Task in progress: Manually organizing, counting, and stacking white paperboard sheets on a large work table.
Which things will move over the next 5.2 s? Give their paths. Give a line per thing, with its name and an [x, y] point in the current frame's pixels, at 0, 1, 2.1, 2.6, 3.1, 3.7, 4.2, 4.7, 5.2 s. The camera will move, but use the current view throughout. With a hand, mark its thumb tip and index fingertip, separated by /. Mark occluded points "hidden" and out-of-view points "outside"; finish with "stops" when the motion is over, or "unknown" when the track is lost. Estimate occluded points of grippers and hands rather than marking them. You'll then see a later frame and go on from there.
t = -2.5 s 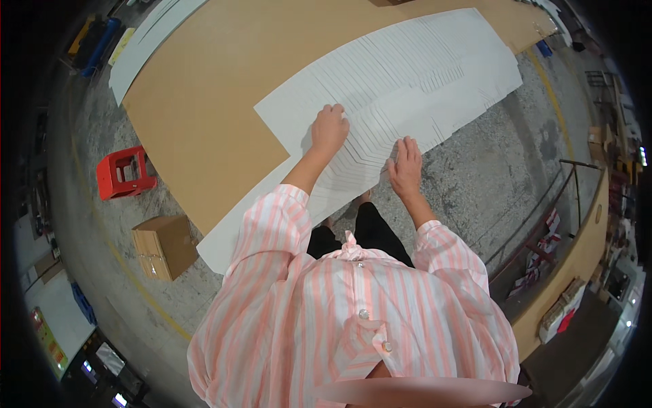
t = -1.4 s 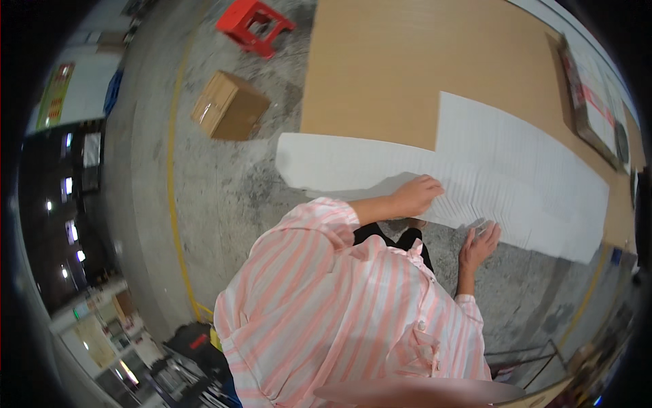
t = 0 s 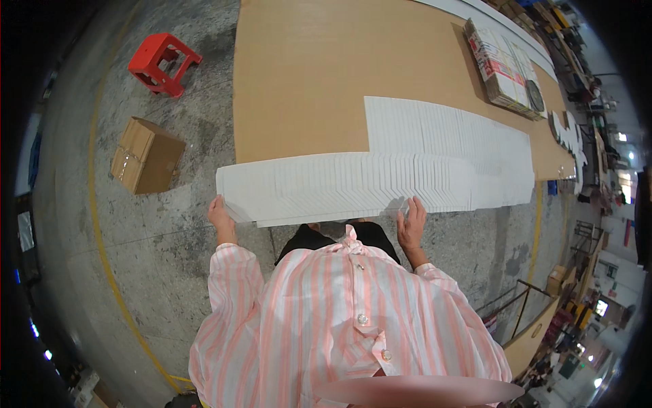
left hand: [221, 196]/[221, 194] [231, 194]/[227, 191] [234, 194]/[231, 190] [230, 195]/[228, 193] [244, 198]/[240, 193] [258, 191]/[258, 192] [253, 197]/[252, 197] stops
right hand: [401, 213]/[412, 200] [428, 191]/[437, 180] [348, 195]/[351, 173] [337, 198]/[344, 174] stops

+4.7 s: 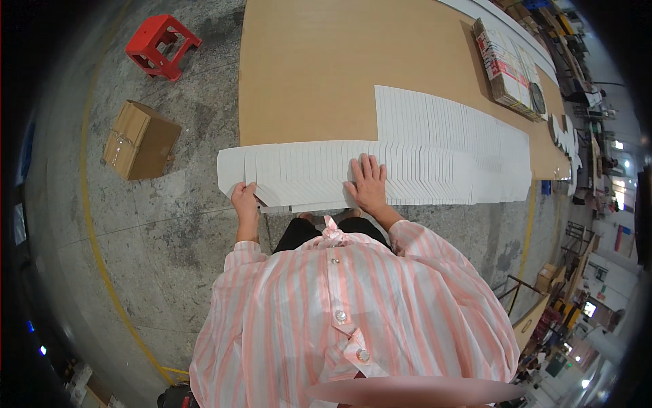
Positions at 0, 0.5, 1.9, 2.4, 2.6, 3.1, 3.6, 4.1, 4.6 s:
left hand: [253, 183]/[253, 184] [252, 184]/[250, 186] [238, 185]/[239, 182] [256, 191]/[256, 190] [256, 191]/[256, 191] [255, 191]/[250, 192] [231, 203]/[234, 207] [329, 209]/[326, 222] [331, 192]/[331, 189]

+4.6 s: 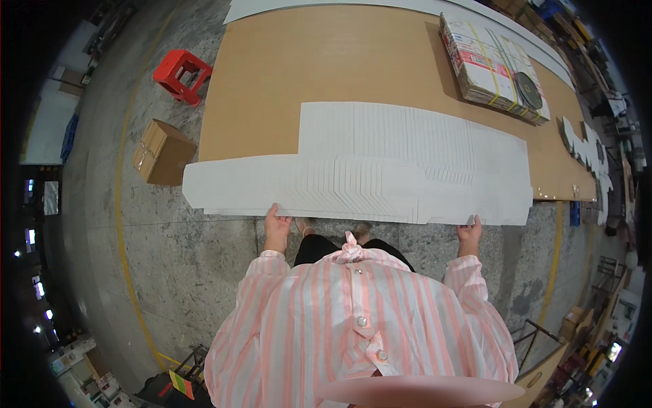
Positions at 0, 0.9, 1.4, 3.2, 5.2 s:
fanned-out white paperboard sheets: [375, 169] [302, 170] [285, 167] [353, 152] [353, 152]
left hand: [274, 204]/[278, 202] [212, 212]/[213, 211] [192, 212]/[196, 209] [374, 234]/[376, 230] [544, 122]/[543, 123]
right hand: [477, 217]/[471, 215] [413, 204]/[409, 201] [383, 204]/[380, 202] [456, 269]/[454, 265] [590, 177]/[589, 181]

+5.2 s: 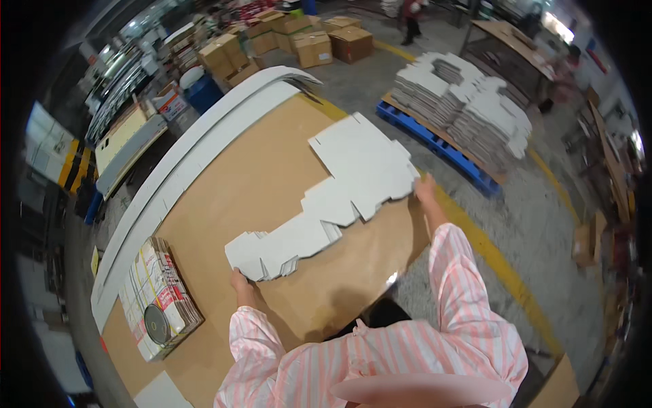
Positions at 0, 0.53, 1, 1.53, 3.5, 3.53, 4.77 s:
stack of white die-cut box blanks: [336, 199] [340, 200] [340, 200] [331, 211] [240, 401] [235, 406] outside
left hand: [234, 266]/[239, 264] [250, 271]/[253, 269] [250, 270]/[253, 268] [247, 265]/[251, 264] [203, 387]/[202, 385] [203, 386]/[202, 385] [220, 379]/[221, 376]
right hand: [416, 183]/[426, 181] [418, 175]/[424, 179] [420, 165]/[418, 167] [420, 152]/[418, 148] [328, 362]/[335, 353] [318, 366]/[326, 356] [285, 393]/[296, 388]

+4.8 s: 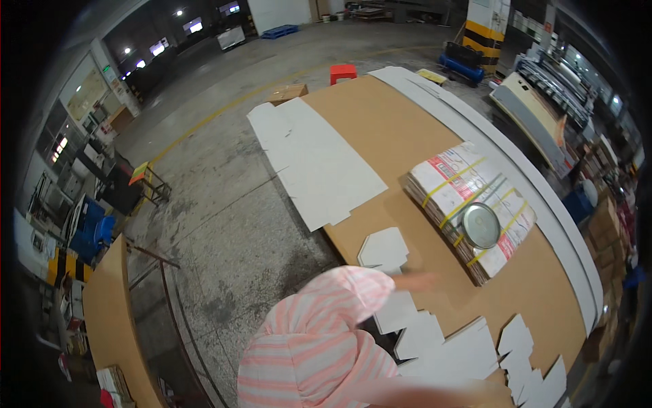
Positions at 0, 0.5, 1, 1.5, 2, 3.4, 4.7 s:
stack of white die-cut box blanks: [423, 337] [457, 352] [472, 355] [471, 370] [451, 360] [462, 363] [342, 288]
left hand: [435, 286]/[436, 285] [515, 333]/[509, 337] [492, 367]/[499, 352] [480, 361]/[488, 348] [459, 322]/[470, 307] [448, 311]/[456, 297] [307, 253]/[309, 243]
right hand: [437, 404]/[430, 404] outside outside outside outside outside [413, 361]/[409, 357]

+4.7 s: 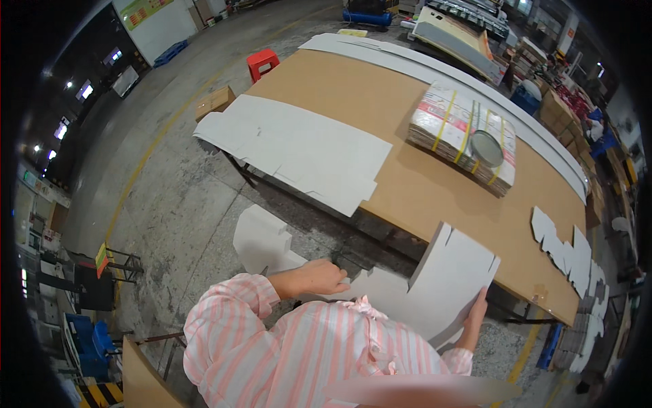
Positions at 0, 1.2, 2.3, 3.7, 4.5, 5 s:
stack of white die-cut box blanks: [392, 291] [315, 178] [319, 179] [277, 152] [305, 163] [315, 167]
left hand: [347, 292]/[335, 281] [284, 157]/[281, 160] [289, 160]/[285, 163] [226, 139]/[223, 138] [241, 133]/[241, 133] [303, 149]/[305, 133]
right hand: [485, 289]/[474, 290] [403, 176]/[403, 190] [398, 176]/[399, 192] [254, 131]/[258, 131] [356, 182]/[373, 175] [359, 187]/[378, 181]

